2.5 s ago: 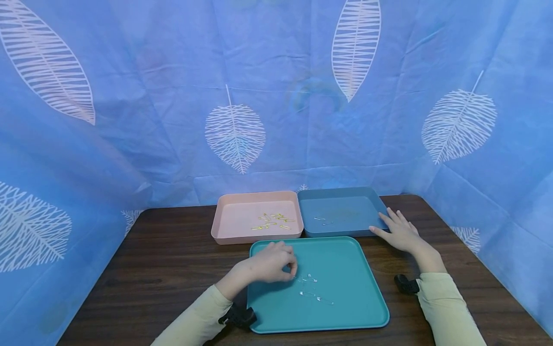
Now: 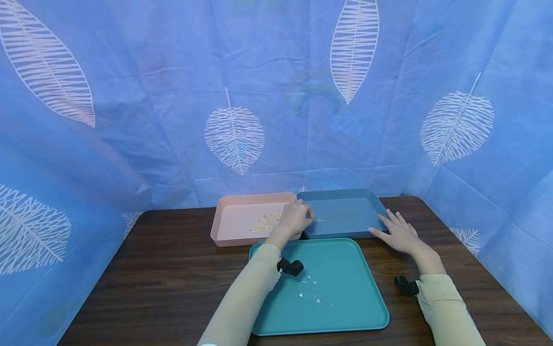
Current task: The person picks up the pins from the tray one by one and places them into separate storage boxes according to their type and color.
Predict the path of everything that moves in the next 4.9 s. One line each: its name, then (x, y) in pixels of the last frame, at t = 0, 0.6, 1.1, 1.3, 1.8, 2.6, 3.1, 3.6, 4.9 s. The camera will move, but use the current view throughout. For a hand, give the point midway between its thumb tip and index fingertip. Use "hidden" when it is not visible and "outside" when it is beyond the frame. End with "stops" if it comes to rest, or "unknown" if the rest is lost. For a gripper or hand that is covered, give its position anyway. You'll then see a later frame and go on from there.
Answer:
left hand: (319, 219) (319, 220) (315, 222) (313, 223) (308, 237) (310, 269) (310, 282) (308, 286) (308, 287)

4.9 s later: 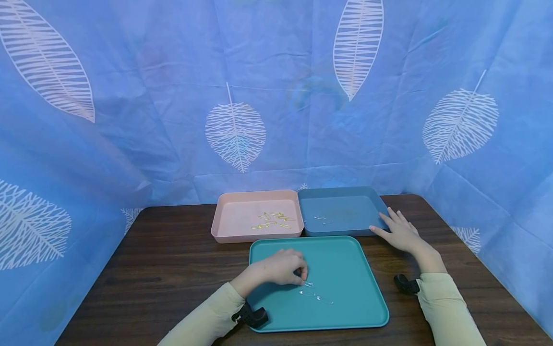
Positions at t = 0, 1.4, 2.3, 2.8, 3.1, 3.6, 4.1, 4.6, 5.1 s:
silver safety pin: (308, 282) (310, 268) (328, 235) (333, 218) (332, 212) (328, 208) (325, 206) (324, 207) hidden
left hand: (309, 284) (311, 269) (328, 234) (333, 218) (333, 212) (331, 206) stops

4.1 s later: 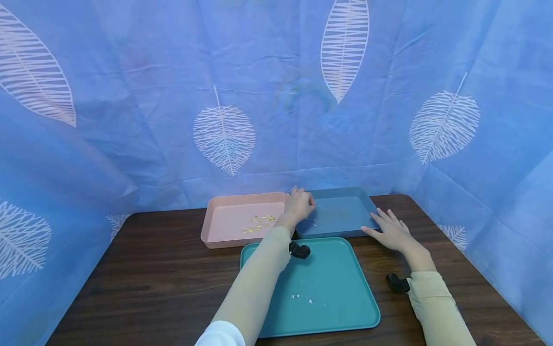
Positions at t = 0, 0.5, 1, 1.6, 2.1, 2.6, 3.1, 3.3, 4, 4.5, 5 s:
silver safety pin: (299, 291) (299, 291) (299, 291) (299, 291) (299, 291) (299, 291) (299, 291) (299, 291) (304, 288) (304, 285) (306, 275)
left hand: (320, 206) (319, 206) (318, 207) (314, 218) (310, 234) (311, 252) (310, 273) (309, 279) (304, 285) (301, 283) (303, 273)

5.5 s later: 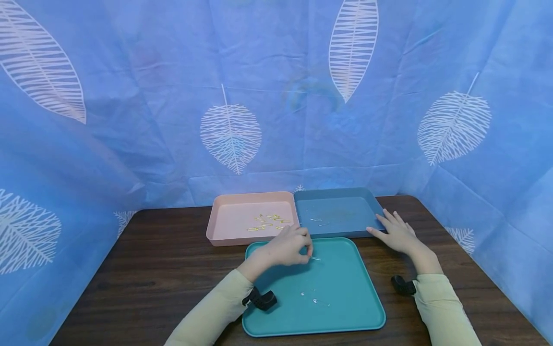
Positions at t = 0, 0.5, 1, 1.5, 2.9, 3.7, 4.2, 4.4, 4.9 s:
silver safety pin: (315, 259) (321, 245) (325, 231) (325, 220) (319, 208) hidden hidden hidden hidden
left hand: (315, 259) (323, 244) (326, 229) (327, 218) (323, 206) (321, 205) (320, 212) (319, 218) (315, 235)

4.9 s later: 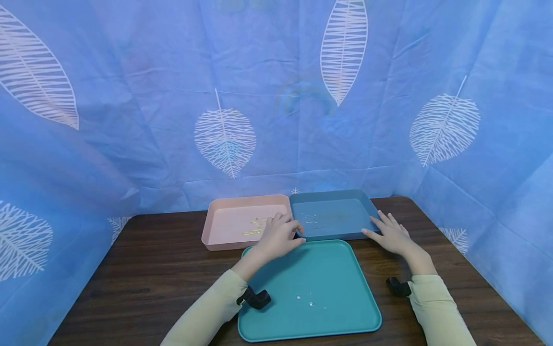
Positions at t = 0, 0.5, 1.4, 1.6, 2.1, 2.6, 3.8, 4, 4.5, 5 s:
silver safety pin: (302, 300) (302, 300) (302, 300) (302, 300) (305, 299) (305, 297) (312, 256) (317, 250) (324, 239) (329, 228)
left hand: (311, 237) (311, 257) (309, 296) (307, 297) (305, 296) (303, 296) (313, 257) (317, 251) (325, 240) (331, 228)

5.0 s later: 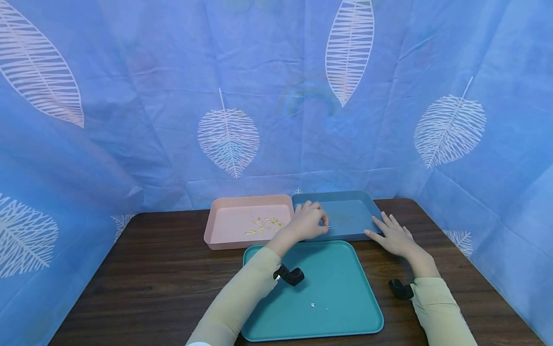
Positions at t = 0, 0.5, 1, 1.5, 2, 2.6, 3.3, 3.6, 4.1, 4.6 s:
silver safety pin: (332, 229) (331, 218) (331, 213) (332, 214) (331, 215) hidden hidden hidden hidden hidden
left hand: (333, 229) (333, 218) (331, 214) (333, 214) (333, 214) (333, 214) (329, 232) (329, 244) (329, 267) (325, 292)

